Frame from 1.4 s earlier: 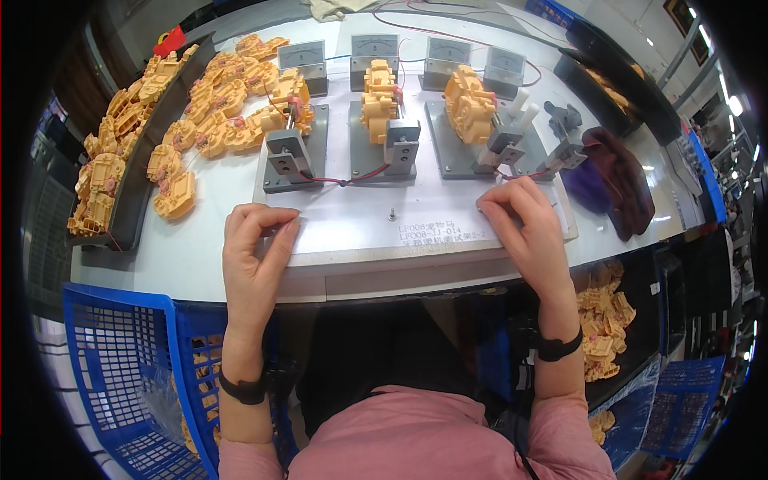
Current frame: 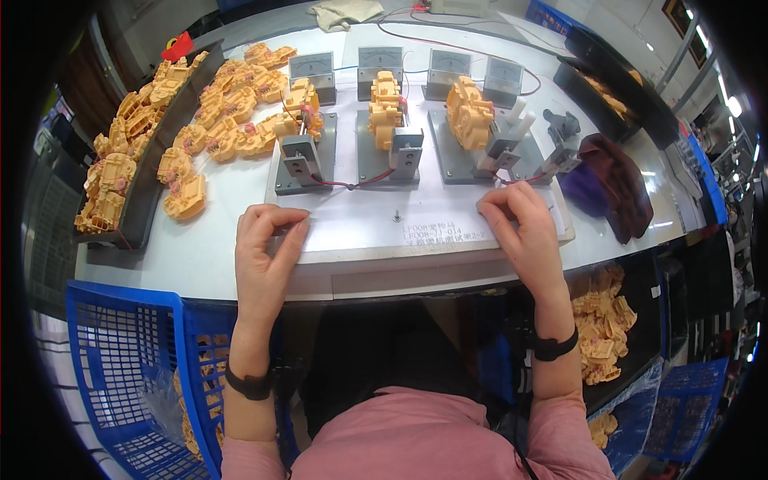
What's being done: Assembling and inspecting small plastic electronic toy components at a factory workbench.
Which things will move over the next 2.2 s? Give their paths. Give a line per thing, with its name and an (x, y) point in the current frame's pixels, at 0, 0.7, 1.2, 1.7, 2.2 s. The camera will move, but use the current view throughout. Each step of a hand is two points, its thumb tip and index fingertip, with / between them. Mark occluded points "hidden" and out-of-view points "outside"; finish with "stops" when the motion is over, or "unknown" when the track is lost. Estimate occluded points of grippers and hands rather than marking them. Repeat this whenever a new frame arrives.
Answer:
yellow plastic toy gearbox: (468, 114) (468, 114) (468, 114) (469, 117) (497, 176)
left hand: (302, 228)/(301, 219) (301, 226)/(301, 218) (300, 225)/(298, 218) (447, 131)/(493, 103) (479, 202)/(520, 157)
right hand: (487, 208)/(491, 207) (484, 209)/(489, 207) (483, 208)/(487, 205) (480, 176)/(494, 153) (507, 200)/(566, 164)

